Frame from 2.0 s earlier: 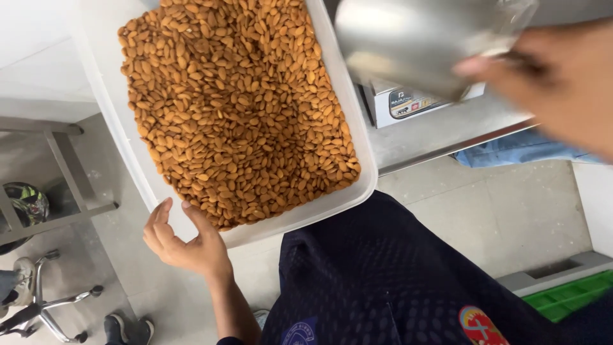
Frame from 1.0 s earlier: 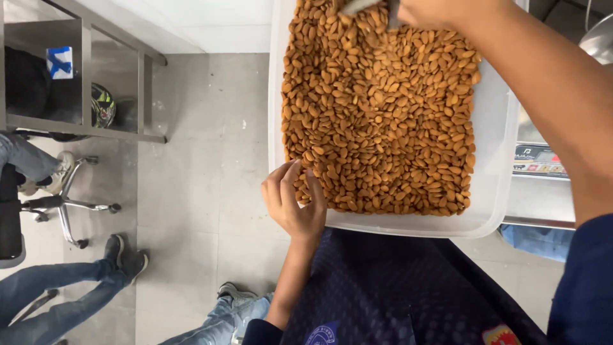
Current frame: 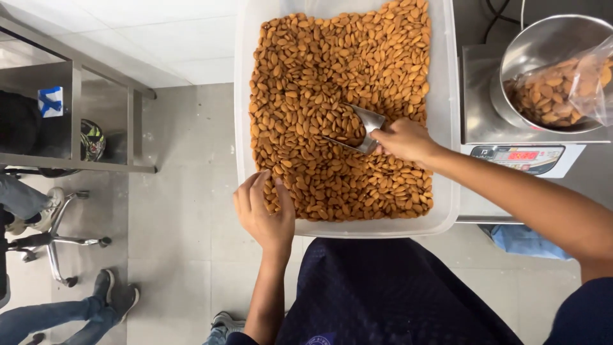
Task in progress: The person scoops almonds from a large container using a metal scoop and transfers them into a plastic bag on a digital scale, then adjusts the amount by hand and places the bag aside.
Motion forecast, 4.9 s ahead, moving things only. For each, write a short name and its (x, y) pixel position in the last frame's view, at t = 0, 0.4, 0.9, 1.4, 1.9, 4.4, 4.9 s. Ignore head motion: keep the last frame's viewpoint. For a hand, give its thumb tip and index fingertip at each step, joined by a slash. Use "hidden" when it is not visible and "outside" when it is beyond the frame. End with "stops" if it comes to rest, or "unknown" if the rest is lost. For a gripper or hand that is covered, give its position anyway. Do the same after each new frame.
metal scoop: (352, 127) (345, 113) (399, 114) (439, 152) (435, 165) (424, 168) (434, 161)
left hand: (277, 180)/(267, 172) (279, 184)/(267, 176) (280, 181)/(269, 176) (280, 181)/(272, 173) (415, 180)/(411, 169) (461, 29)/(444, 19) (322, 179)/(316, 178)
right hand: (371, 136)/(378, 151) (375, 131)/(380, 147) (434, 136)/(444, 164) (479, 178)/(492, 207) (466, 194)/(473, 216) (454, 197)/(461, 222) (462, 194)/(465, 218)

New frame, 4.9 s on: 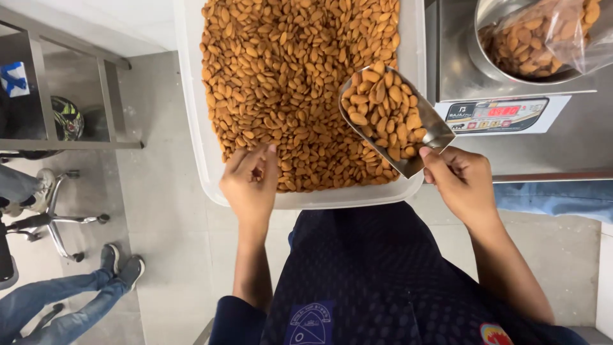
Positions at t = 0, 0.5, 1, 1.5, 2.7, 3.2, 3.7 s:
metal scoop: (396, 119) (398, 128) (395, 129) (397, 129) (400, 167) (402, 164) (415, 153)
left hand: (273, 146)/(267, 145) (346, 155)/(366, 137) (352, 162)/(365, 144) (373, 177)/(374, 153) (380, 135)/(395, 119) (363, 111)/(395, 96) (357, 107)/(391, 91)
right hand: (424, 152)/(428, 178) (421, 156)/(425, 179) (416, 155)/(422, 177) stops

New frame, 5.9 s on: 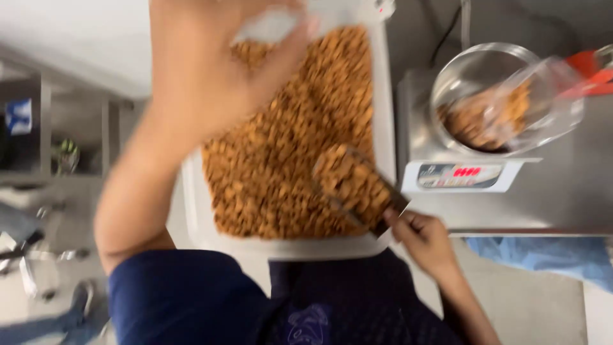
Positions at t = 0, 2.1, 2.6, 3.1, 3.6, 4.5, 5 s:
metal scoop: (359, 189) hidden hidden outside (602, 244) (391, 173) (332, 124)
left hand: (287, 68)/(277, 54) (285, 184)/(282, 178) (288, 183)/(285, 178) (414, 179)/(417, 161) (492, 153)/(486, 140) (217, 197)/(207, 188) (184, 214)/(166, 205)

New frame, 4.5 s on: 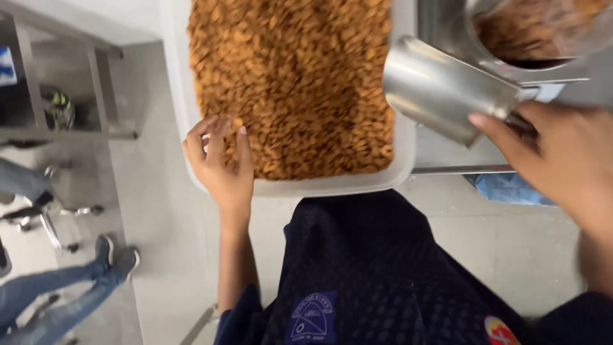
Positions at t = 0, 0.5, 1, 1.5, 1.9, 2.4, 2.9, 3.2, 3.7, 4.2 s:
metal scoop: (450, 91) (368, 42) (349, 124) (335, 100) (350, 92) (357, 110) (356, 117) (359, 114) (359, 116) (362, 121)
left hand: (243, 129)/(231, 118) (208, 149)/(186, 139) (214, 145)/(198, 140) (215, 147)/(204, 141) (220, 147)/(210, 141) (302, 81)/(302, 74) (325, 90)/(320, 87) (318, 89)/(320, 86) (311, 90)/(306, 83) (344, 93)/(336, 95)
right hand: (490, 110)/(513, 119) (421, 65)/(433, 67) (375, 129)/(415, 140) (361, 124)/(377, 143) (380, 125)/(390, 146) (381, 139)/(391, 157) (378, 141)/(388, 151) (381, 141)/(393, 156) (385, 143)/(396, 159) (384, 145)/(395, 161)

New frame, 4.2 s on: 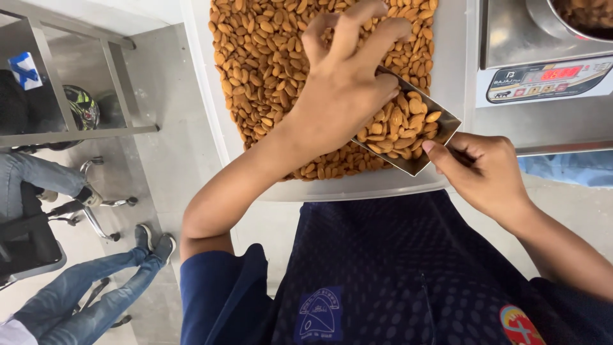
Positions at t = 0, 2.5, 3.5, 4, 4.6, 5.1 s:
metal scoop: (402, 120) (399, 114) (404, 110) (402, 109) (401, 108) (445, 91)
left hand: (387, 96)/(377, 98) (431, 50)/(427, 36) unknown
right hand: (429, 146)/(442, 162) (439, 146)/(441, 165) (442, 144)/(447, 166) (441, 139)/(443, 164) (440, 142)/(446, 162) (515, 129)/(490, 155)

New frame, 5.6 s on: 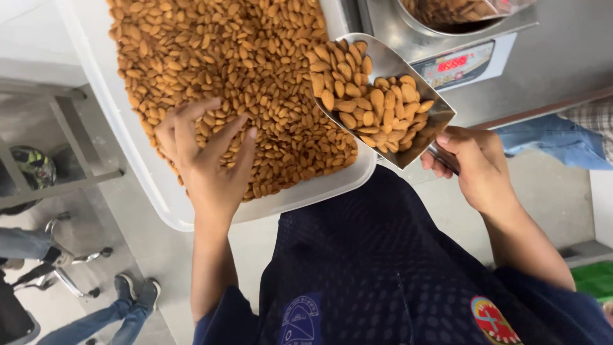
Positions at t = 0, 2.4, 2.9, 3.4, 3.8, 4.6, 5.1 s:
metal scoop: (381, 99) hidden outside (391, 58) (262, 31) (299, 121) (324, 98)
left hand: (251, 134)/(243, 120) (250, 118)/(243, 109) (251, 119)/(245, 108) (240, 124)/(230, 114) (172, 189)/(151, 181) (167, 199)/(149, 191) (165, 186)/(152, 174)

